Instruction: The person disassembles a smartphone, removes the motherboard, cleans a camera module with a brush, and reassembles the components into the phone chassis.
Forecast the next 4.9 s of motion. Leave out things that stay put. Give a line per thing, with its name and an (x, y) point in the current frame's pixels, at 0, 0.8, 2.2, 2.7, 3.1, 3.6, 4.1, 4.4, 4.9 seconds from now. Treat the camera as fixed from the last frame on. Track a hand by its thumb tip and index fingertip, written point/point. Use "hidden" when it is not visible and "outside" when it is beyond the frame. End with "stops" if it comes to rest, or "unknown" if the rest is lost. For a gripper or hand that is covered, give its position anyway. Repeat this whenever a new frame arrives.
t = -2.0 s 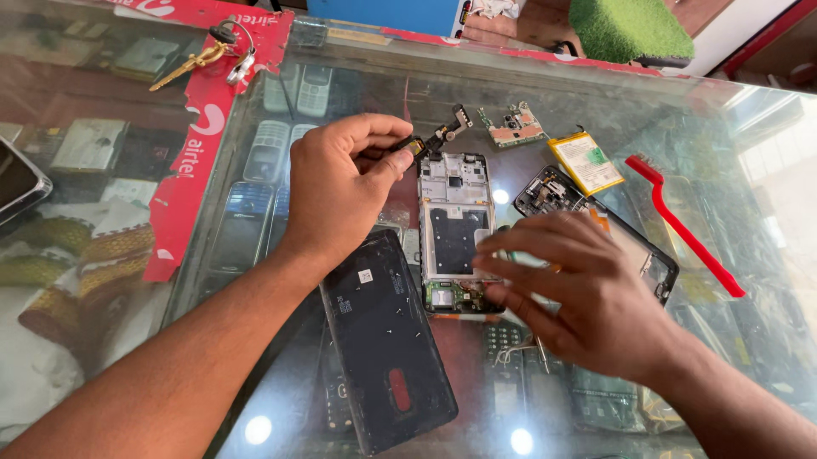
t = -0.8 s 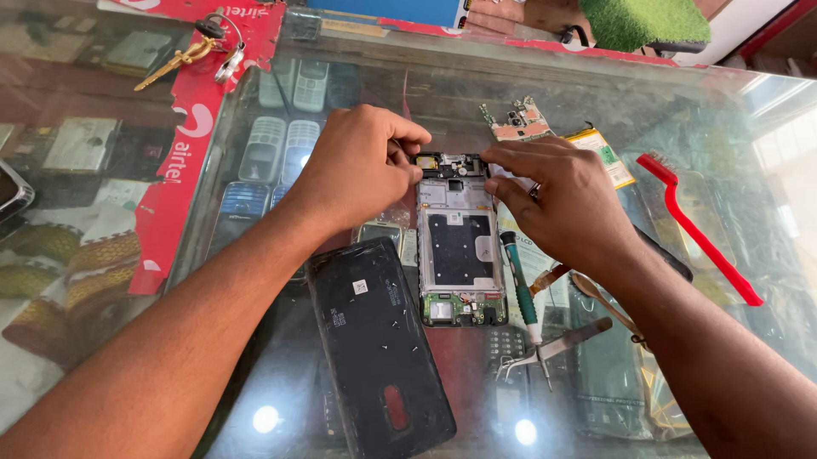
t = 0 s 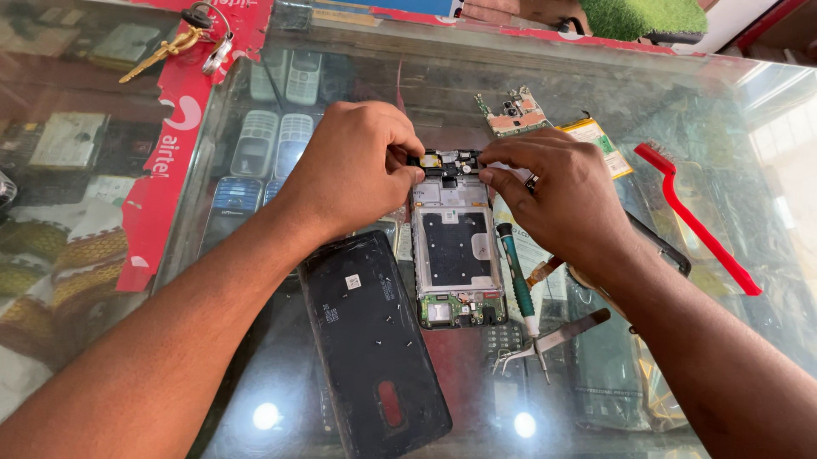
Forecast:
small black speaker bracket module: (447, 163) (448, 161) (441, 160) (440, 162) (441, 157) (451, 149) (482, 141) (496, 146) (493, 139)
left hand: (417, 174)/(418, 158) (419, 166)/(428, 151) (411, 174)/(414, 157) (418, 178)/(418, 154) (422, 165)/(420, 153) (425, 129)/(432, 136) (448, 160)/(452, 143) (465, 197)/(457, 177) (405, 159)/(400, 153)
right hand: (487, 173)/(487, 157) (485, 174)/(490, 154) (483, 178)/(479, 144) (486, 176)/(475, 148) (481, 177)/(474, 149) (498, 163)/(495, 117) (503, 151)/(516, 126) (509, 146)/(515, 125) (523, 153)/(517, 134)

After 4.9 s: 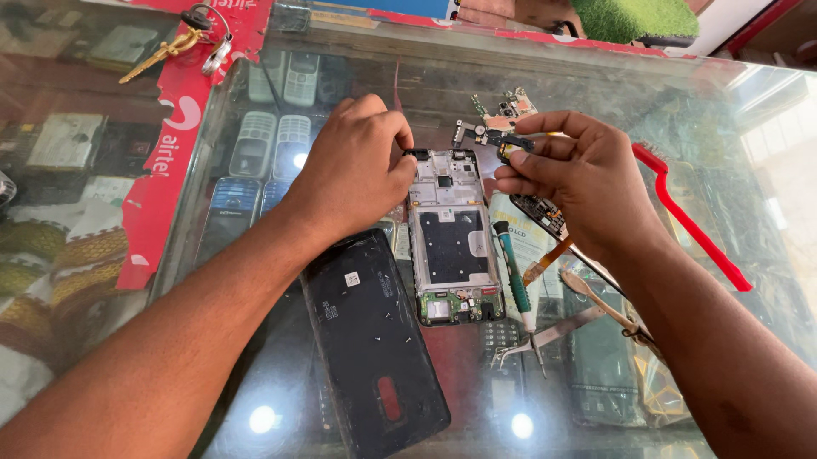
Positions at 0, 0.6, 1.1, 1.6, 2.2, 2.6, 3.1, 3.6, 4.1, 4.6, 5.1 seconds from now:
small black speaker bracket module: (493, 138) (487, 141) (485, 145) (608, 58) (740, 17) (680, 235) (675, 264) (638, 270) (562, 158) (477, 148) (445, 193)
open silver phone chassis: (453, 237) (449, 242) (450, 232) (435, 199) (432, 208) (433, 213) (435, 227) (443, 231) (446, 237) stops
worn beige toothbrush: (606, 307) (606, 307) (606, 307) (606, 307) (606, 307) (606, 307) (633, 319) (612, 309) stops
left hand: (405, 158)/(400, 152) (398, 159)/(390, 165) (408, 137)/(403, 137) (391, 111)/(404, 97) (386, 120)/(404, 112) (389, 122)/(407, 120) (387, 139)/(406, 134) (390, 140)/(408, 138) (393, 147)/(412, 142) (394, 149)/(411, 144) (396, 151)/(412, 150)
right hand: (523, 152)/(517, 133) (518, 158)/(517, 136) (514, 163)/(513, 143) (618, 91)/(636, 66) (760, 45)/(769, 26) (653, 321)/(680, 264) (637, 332)/(668, 295) (633, 316)/(650, 287) (594, 156)/(601, 127) (504, 146)/(495, 120) (476, 192)/(478, 173)

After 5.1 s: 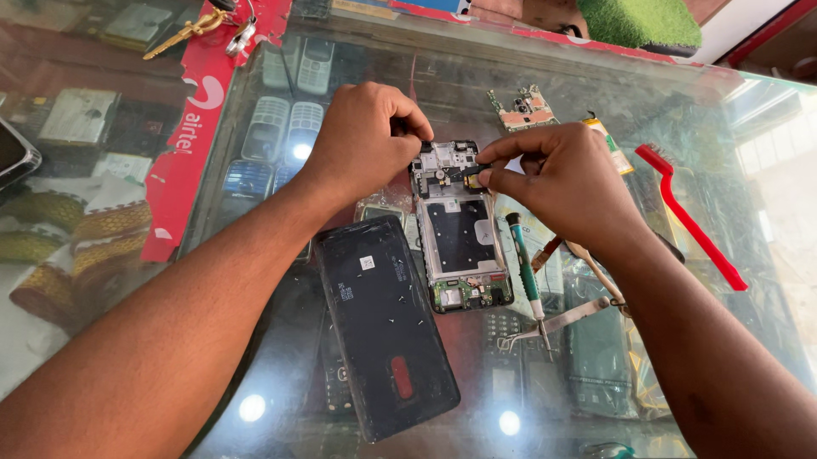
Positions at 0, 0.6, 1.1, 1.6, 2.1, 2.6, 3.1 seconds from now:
small black speaker bracket module: (457, 180) (453, 181) (454, 179) (454, 180) (456, 162) (452, 177) (449, 176)
left hand: (410, 137)/(426, 137) (418, 192)/(428, 169) (420, 186)/(422, 170) (423, 179)/(427, 166) (421, 148)/(430, 147) (421, 173)/(420, 162) (408, 179)/(417, 159)
right hand: (487, 180)/(489, 161) (493, 193)/(494, 173) (491, 190)/(488, 171) (474, 203)/(479, 175) (499, 160)/(492, 148) (480, 177)/(482, 146) (482, 187)/(483, 157)

